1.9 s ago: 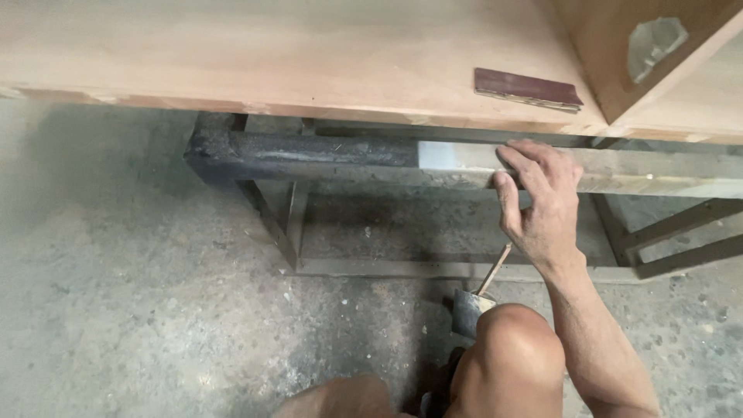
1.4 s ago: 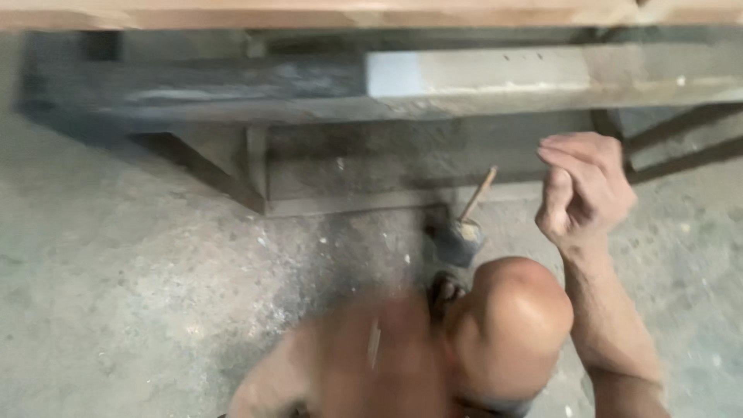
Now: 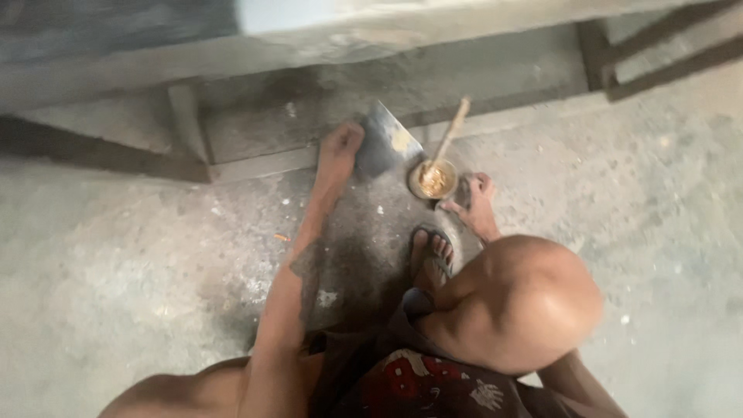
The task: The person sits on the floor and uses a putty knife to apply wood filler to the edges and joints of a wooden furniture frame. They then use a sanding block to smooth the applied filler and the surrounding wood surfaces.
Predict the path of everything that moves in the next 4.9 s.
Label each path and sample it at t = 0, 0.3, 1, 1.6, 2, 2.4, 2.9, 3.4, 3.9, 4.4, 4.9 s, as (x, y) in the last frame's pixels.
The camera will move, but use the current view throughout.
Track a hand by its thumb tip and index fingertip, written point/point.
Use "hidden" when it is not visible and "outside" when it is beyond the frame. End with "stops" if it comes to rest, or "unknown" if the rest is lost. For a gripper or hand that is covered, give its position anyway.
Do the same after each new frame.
dark metal scraper with a lump of filler: (387, 143) (294, 102) (283, 112) (406, 221) (409, 222) (407, 222) (407, 219) (409, 218) (406, 182) (424, 164) (423, 160)
dark metal scraper with a smeared edge: (453, 203) (459, 202) (482, 192) (485, 212) (474, 228) (453, 231) (450, 222) (461, 220) (514, 224) (508, 242) (486, 238)
wooden stirring stick: (449, 134) (449, 134) (449, 134) (463, 159) (470, 182) (470, 178) (469, 169) (476, 162) (526, 159) (514, 178) (492, 193)
left hand: (356, 127)/(361, 129) (262, 82)/(269, 99) (258, 86)/(260, 103) (427, 184)/(417, 157) (431, 185)/(421, 158) (428, 182)/(420, 156) (428, 179)/(422, 154) (429, 180)/(424, 154) (414, 151)/(403, 152) (420, 132)/(401, 136) (407, 133)/(401, 136)
right hand: (442, 203)/(462, 174) (468, 205)/(481, 188) (489, 170)/(475, 168) (451, 173)/(456, 171) (449, 188)/(461, 193) (439, 185)/(450, 194) (447, 174)/(450, 182) (454, 169)/(452, 178) (504, 170)/(499, 166) (498, 186)/(493, 184) (474, 207)/(469, 217)

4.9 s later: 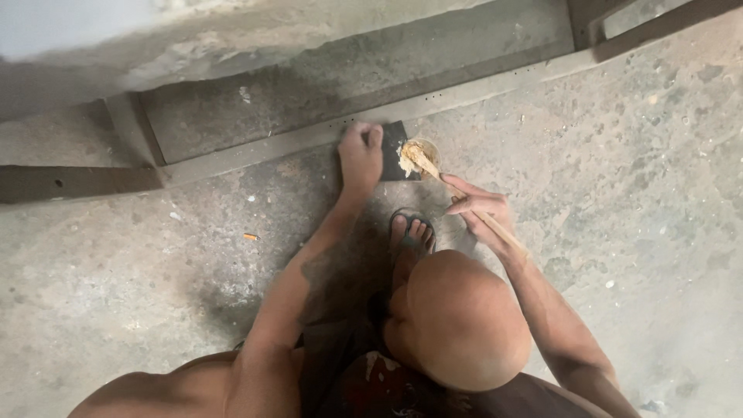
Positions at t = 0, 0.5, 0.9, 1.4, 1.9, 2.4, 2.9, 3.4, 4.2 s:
dark metal scraper with a lump of filler: (396, 152) (408, 133) (394, 152) (395, 153) (396, 154) (398, 155) (404, 158) (409, 147) (412, 135)
dark metal scraper with a smeared edge: (467, 236) (467, 236) (445, 221) (446, 214) (454, 207) (506, 231) (464, 240) (446, 233) (519, 201)
wooden stirring stick: (467, 200) (486, 185) (447, 168) (461, 161) (474, 154) (510, 163) (478, 197) (471, 189) (460, 152)
left hand: (376, 125)/(370, 126) (402, 140)/(399, 139) (377, 130)/(374, 132) (375, 141)/(371, 137) (376, 141)/(371, 137) (377, 133)/(375, 134) (386, 142)/(384, 142) (400, 152)/(398, 151) (398, 113)/(381, 102)
right hand: (453, 203)/(447, 215) (456, 175)/(446, 177) (434, 167)/(427, 172) (434, 161)/(427, 167) (445, 155)/(437, 154) (495, 155)/(488, 145) (454, 186)/(450, 181) (444, 174)/(438, 173) (537, 162)/(507, 170)

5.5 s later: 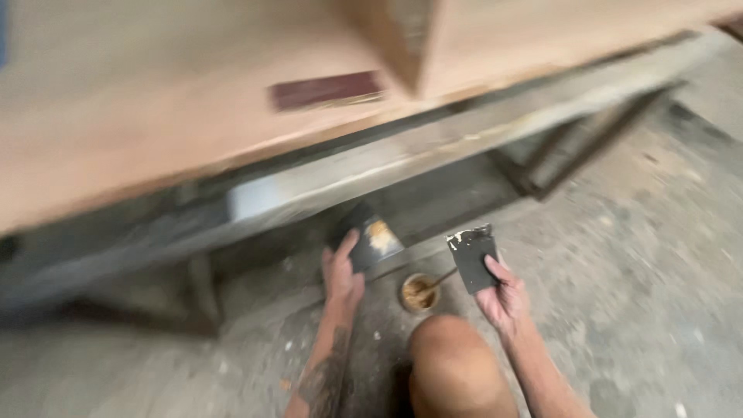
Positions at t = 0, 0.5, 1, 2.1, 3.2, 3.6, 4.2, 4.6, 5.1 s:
dark metal scraper with a lump of filler: (371, 238) (317, 240) (283, 245) (256, 253) (286, 249) (287, 250) (300, 247) stops
dark metal scraper with a smeared edge: (475, 258) (410, 238) (347, 242) (335, 291) (101, 160) (79, 175) (73, 180) (90, 181) (70, 183)
left hand: (363, 217)/(333, 238) (311, 221)/(293, 225) (274, 239)/(273, 235) (246, 248)/(253, 247) (276, 245)/(281, 238) (278, 245)/(285, 241) (291, 241)/(298, 239) (288, 242)/(294, 236) (296, 244)/(296, 232)
right hand: (483, 258)/(480, 242) (441, 221)/(415, 219) (342, 258)/(323, 233) (341, 305)/(307, 291) (151, 190)/(115, 203) (125, 199)/(87, 212) (141, 220)/(82, 221) (141, 211)/(98, 213) (117, 207)/(83, 215)

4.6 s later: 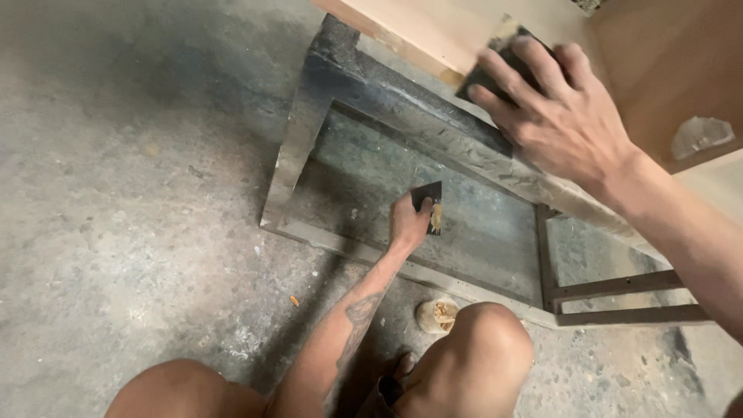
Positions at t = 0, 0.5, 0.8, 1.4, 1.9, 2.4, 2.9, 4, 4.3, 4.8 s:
dark metal scraper with a lump of filler: (428, 208) (432, 211) (431, 211) (435, 208) (437, 203) (448, 204) (416, 187) (403, 193) stops
dark metal scraper with a smeared edge: (502, 64) (481, 54) (516, 67) (511, 68) (490, 244) (497, 232) (493, 246) (491, 48) (514, 40) (484, 51)
left hand: (429, 198)/(430, 197) (433, 203)/(433, 196) (431, 203)/(432, 197) (436, 200)/(437, 192) (436, 196)/(425, 192) (452, 197)/(450, 191) (414, 181)/(415, 178) (400, 183)/(399, 181) (400, 183)/(401, 182) (404, 185)/(404, 187)
right hand: (493, 104)/(474, 83) (477, 88)/(457, 75) (508, 121)/(484, 89) (506, 123)/(477, 77) (486, 255)/(478, 227) (485, 251)/(482, 226) (485, 267)/(474, 241) (476, 93)/(456, 75) (494, 87)/(476, 52) (474, 90)/(449, 74)

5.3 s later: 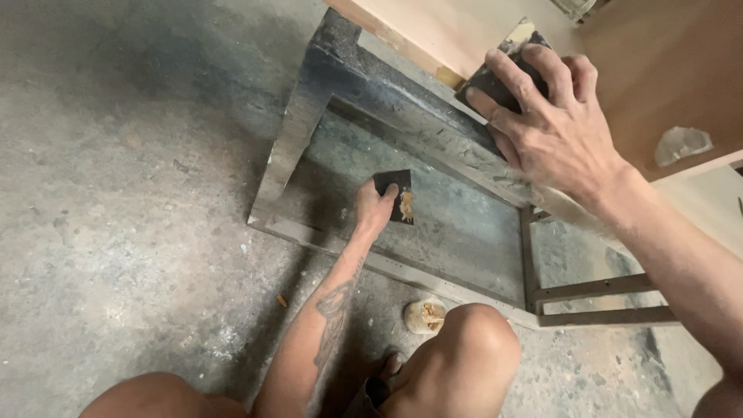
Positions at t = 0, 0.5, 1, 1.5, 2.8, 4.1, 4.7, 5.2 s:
dark metal scraper with a lump of filler: (397, 196) (398, 197) (399, 200) (399, 198) (454, 232) (532, 250) (561, 270) (619, 317)
dark metal scraper with a smeared edge: (506, 70) (502, 44) (484, 54) (529, 61) (498, 242) (574, 272) (574, 307) (620, 332)
left hand: (394, 185)/(394, 187) (395, 186)/(397, 185) (397, 188)/(399, 188) (398, 188)/(398, 189) (456, 217)/(450, 218) (529, 238)/(534, 234) (569, 269)/(575, 264) (617, 320)/(629, 319)
right hand: (489, 122)/(471, 91) (478, 86)/(471, 62) (476, 97)/(450, 77) (513, 116)/(495, 79) (493, 268)/(489, 246) (556, 280)/(559, 262) (578, 306)/(570, 300) (620, 344)/(617, 331)

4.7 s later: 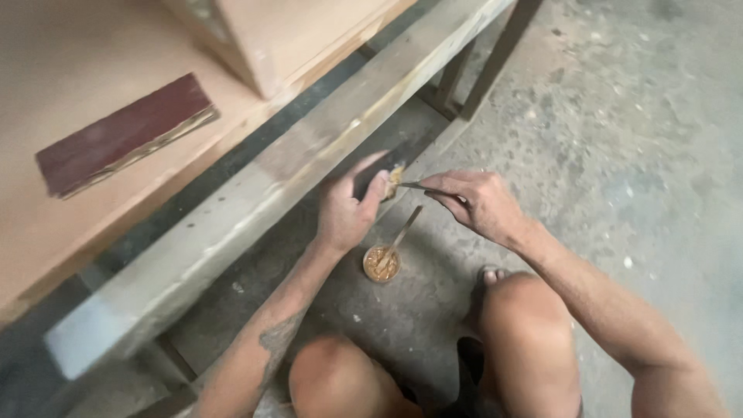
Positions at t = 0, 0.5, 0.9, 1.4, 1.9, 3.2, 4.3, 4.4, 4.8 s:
dark metal scraper with a lump of filler: (381, 178) (472, 143) (431, 154) (387, 165) (396, 183) (418, 179) (407, 178) (404, 176) (398, 171)
dark metal scraper with a smeared edge: (430, 189) (494, 134) (525, 92) (387, 50) (336, 53) (322, 49) (488, 120) (507, 108) (520, 102)
left hand: (383, 171)/(386, 151) (473, 148)/(482, 128) (435, 177)/(432, 164) (388, 166)/(379, 159) (394, 180)/(379, 170) (417, 175)/(412, 164) (404, 175)/(388, 168) (399, 174)/(382, 167) (389, 181)/(373, 179)
right hand: (431, 186)/(421, 185) (505, 145)/(492, 136) (544, 104)/(538, 98) (435, 24)/(410, 43) (336, 53)/(342, 45) (315, 28)/(323, 40) (482, 111)/(489, 103) (513, 79)/(514, 84) (575, 67)/(525, 81)

